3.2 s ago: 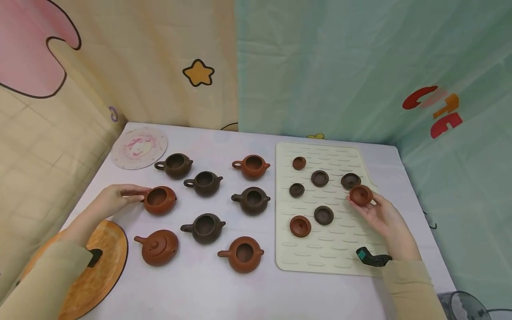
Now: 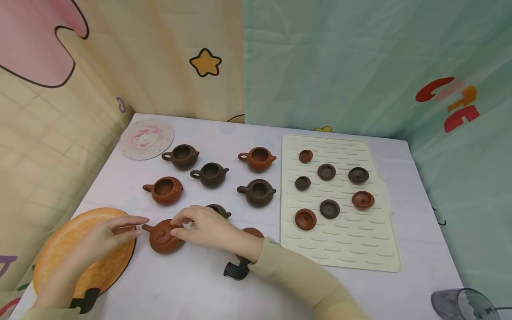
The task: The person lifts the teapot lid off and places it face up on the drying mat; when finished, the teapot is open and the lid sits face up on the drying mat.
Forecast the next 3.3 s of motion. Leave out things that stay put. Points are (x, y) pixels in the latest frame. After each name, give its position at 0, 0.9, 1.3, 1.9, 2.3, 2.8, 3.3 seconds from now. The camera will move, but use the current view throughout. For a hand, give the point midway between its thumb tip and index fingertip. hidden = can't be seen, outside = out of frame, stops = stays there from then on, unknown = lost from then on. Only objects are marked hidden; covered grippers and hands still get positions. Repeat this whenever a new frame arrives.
red clay teapot lid: (162, 234) (160, 234) (155, 233) (294, 203) (360, 219) (369, 229) (369, 232)
right hand: (171, 229) (156, 235) (154, 232) (297, 202) (361, 212) (370, 221) (372, 225)

